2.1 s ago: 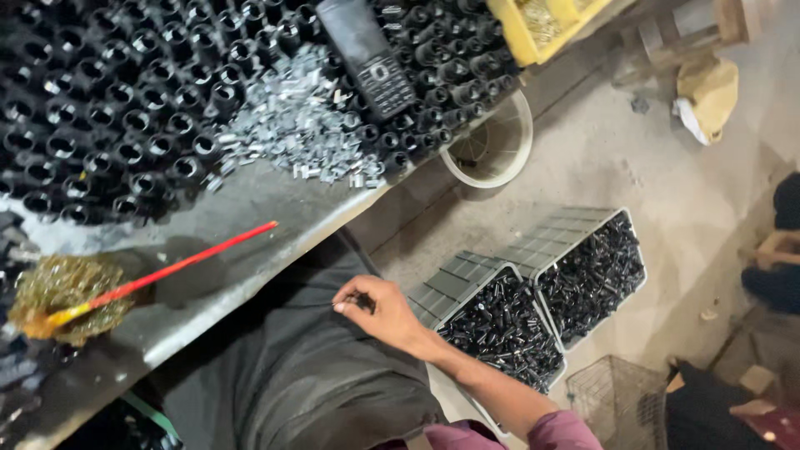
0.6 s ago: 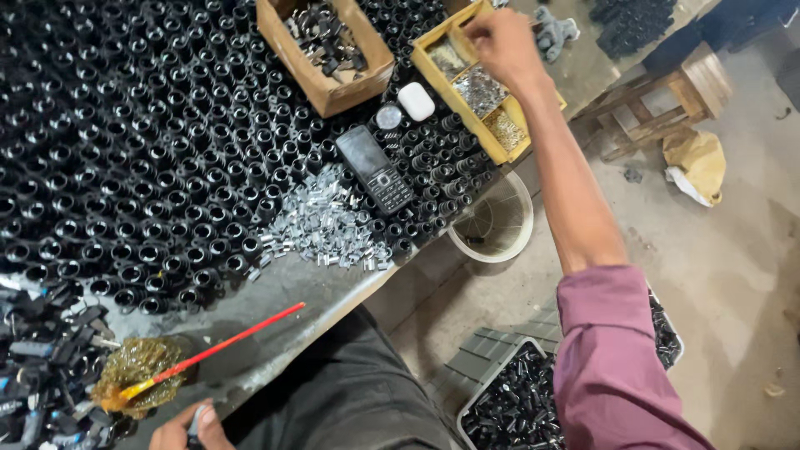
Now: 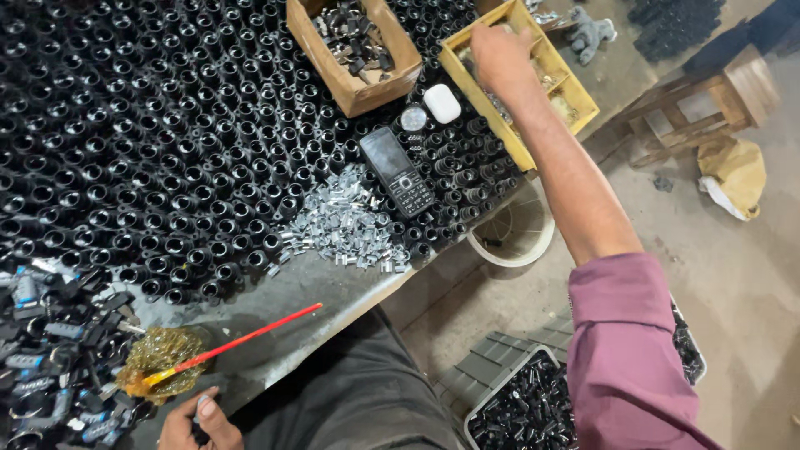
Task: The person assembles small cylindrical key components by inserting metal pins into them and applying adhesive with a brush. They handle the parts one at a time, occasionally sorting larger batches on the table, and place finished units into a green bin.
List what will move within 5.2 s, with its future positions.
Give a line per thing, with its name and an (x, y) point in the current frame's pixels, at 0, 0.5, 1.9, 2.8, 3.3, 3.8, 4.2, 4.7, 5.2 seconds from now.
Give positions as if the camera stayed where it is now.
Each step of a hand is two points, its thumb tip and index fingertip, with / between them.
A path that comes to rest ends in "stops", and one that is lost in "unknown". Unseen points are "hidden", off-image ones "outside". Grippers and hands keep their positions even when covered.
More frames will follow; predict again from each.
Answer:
right hand: (481, 52)/(476, 31) (471, 48)/(460, 36) (475, 71)/(479, 42) (467, 73)/(446, 44) (462, 72)/(446, 49) (460, 72)/(447, 52) (458, 70)/(447, 53) (461, 60)/(453, 46) (472, 44)/(472, 38)

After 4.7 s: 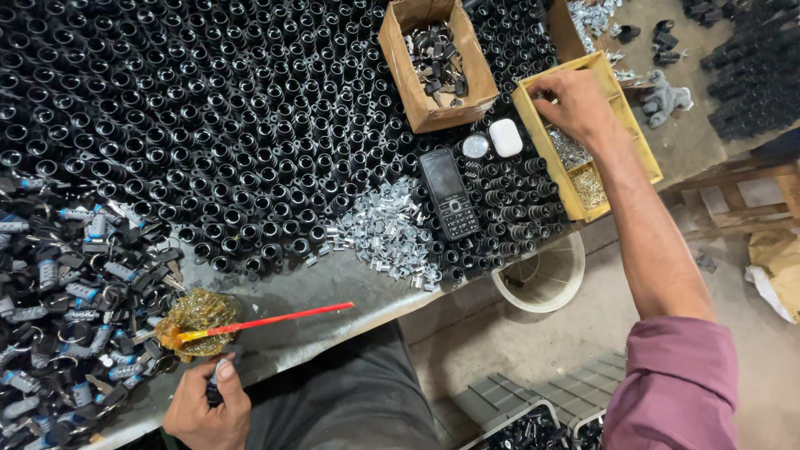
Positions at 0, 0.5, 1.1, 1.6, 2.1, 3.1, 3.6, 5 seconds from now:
grey lock cylinder with key: (216, 381) (213, 383) (182, 324) (164, 431) outside outside outside (256, 417)
bunch of tiny metal pins: hidden (544, 95) (549, 104) (384, 269) (242, 361) stops
left hand: (226, 357)/(220, 360) (223, 361)/(224, 362) (190, 324)/(178, 321) (180, 416)/(202, 402) outside (245, 434)/(274, 440) (254, 432)/(280, 440) (261, 424)/(252, 420)
right hand: (532, 101)/(527, 86) (547, 88)/(548, 82) (549, 88)/(548, 85) (391, 261)/(387, 253) (250, 351)/(246, 344) (274, 343)/(269, 327) (273, 338)/(267, 328) (317, 328)/(299, 321)

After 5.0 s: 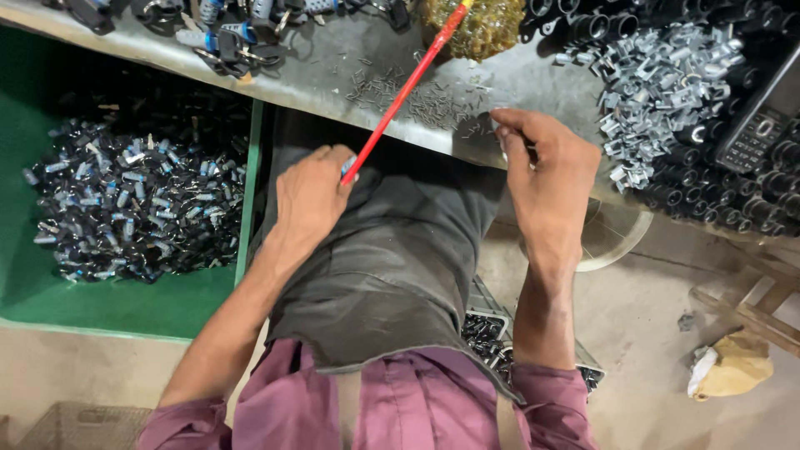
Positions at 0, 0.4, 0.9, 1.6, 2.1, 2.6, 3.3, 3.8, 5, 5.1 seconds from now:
grey lock cylinder with key: (349, 167) (350, 198) (383, 218) (378, 211) (388, 220) (384, 218) (279, 196) (369, 232) (343, 242) (313, 220)
left hand: (350, 177)/(344, 168) (353, 202)/(350, 190) (377, 223)/(376, 218) (379, 214)/(383, 194) (388, 225)/(392, 210) (388, 223)/(385, 215) (313, 197)/(310, 184) (361, 238)/(379, 212) (324, 252)/(339, 228) (296, 235)/(306, 210)
right hand: (514, 133)/(503, 110) (519, 122)/(519, 111) (529, 129)/(534, 118) (539, 133)/(549, 111) (408, 161)/(411, 145) (407, 164)/(406, 165) (394, 194)/(405, 187) (415, 255)/(429, 251) (413, 213)/(455, 165) (405, 180)/(413, 131)

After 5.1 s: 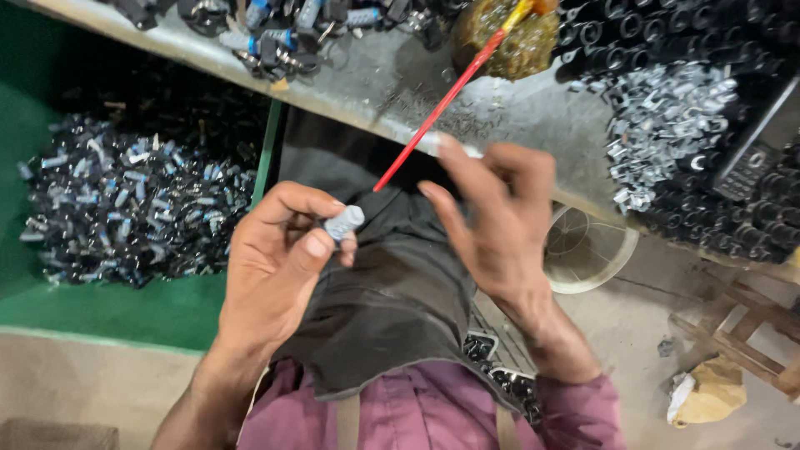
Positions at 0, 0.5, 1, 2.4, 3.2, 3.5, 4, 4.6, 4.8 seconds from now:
red-handled brush: (452, 91) (700, 36) (698, 115) (628, 16) stops
grey lock cylinder with key: (342, 224) (371, 177) (438, 97) hidden hidden hidden hidden hidden hidden
grey lock cylinder with key: (362, 16) (362, 16) (362, 16) hidden (371, 141) (356, 158) (345, 128) (390, 172) (392, 175)
left hand: (326, 238)/(334, 214) (352, 191)/(360, 173) (409, 111)/(425, 102) (349, 27)/(348, 14) (400, 147)/(402, 149) (379, 164)/(375, 170) (345, 136)/(369, 121) (377, 181)/(400, 166) (380, 181)/(405, 167)
right hand: (430, 190)/(448, 143) (698, 46)/(718, 37) (783, 131)/(756, 126) (362, 140)/(373, 91) (424, 176)/(434, 166) (401, 186)/(405, 171) (395, 169)/(410, 161) (402, 193)/(415, 179) (405, 194)/(421, 182)

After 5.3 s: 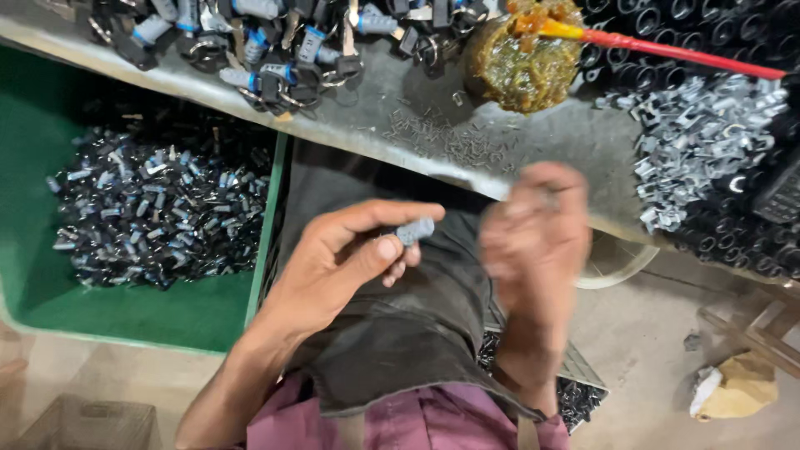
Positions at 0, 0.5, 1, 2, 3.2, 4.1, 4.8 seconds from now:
red-handled brush: (662, 50) (708, 44) (706, 139) (640, 73) stops
grey lock cylinder with key: (414, 231) (453, 171) (474, 97) hidden hidden hidden hidden
grey lock cylinder with key: (238, 77) (238, 77) (238, 77) hidden (281, 157) (327, 221) (470, 234)
left hand: (397, 237)/(425, 213) (425, 192)/(431, 172) (437, 112)/(460, 109) (243, 95)/(235, 67) (312, 170)/(304, 137) (347, 231)/(360, 204) (457, 248)/(470, 229)
right hand: (499, 226)/(531, 171) (754, 86)/(752, 61) (744, 134)/(727, 122) (329, 147)/(330, 125) (414, 214)/(425, 207) (619, 285)/(601, 276) (489, 257)/(513, 251)

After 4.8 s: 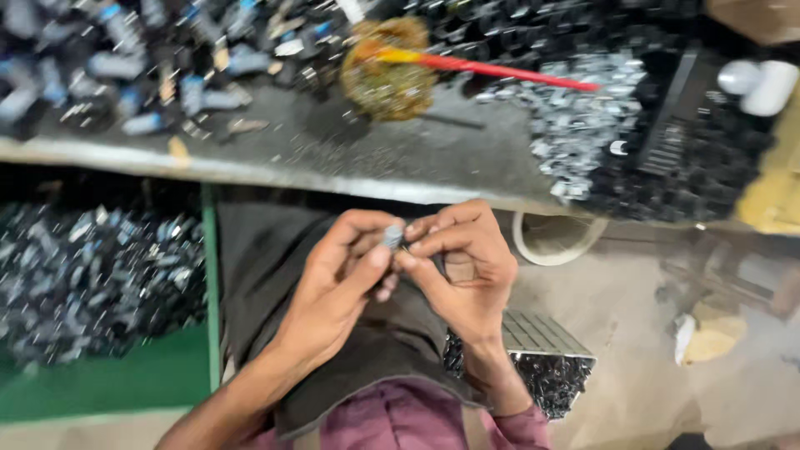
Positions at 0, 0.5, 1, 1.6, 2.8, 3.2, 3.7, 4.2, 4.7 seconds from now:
red-handled brush: (485, 69) (485, 69) (485, 69) (534, 80) (474, 114) stops
grey lock cylinder with key: (391, 238) (370, 246) (375, 268) (345, 148) hidden hidden hidden hidden hidden
grey lock cylinder with key: (144, 124) (144, 124) (144, 124) (144, 124) (162, 126) (181, 153) (273, 236) (298, 235) (334, 228)
left hand: (377, 253)/(388, 233) (356, 256)/(376, 236) (352, 267)/(376, 249) (323, 172)/(336, 152) (166, 145)/(137, 128) (158, 166)/(193, 155) (270, 201)/(305, 231) (290, 207)/(318, 232) (322, 235)/(344, 220)
right hand: (409, 256)/(426, 246) (381, 262)/(397, 253) (422, 257)/(434, 205) (565, 97)/(553, 80) (272, 188)/(261, 163) (327, 211)/(330, 199) (346, 238)/(359, 230) (346, 244)/(359, 234) (353, 237)/(365, 228)

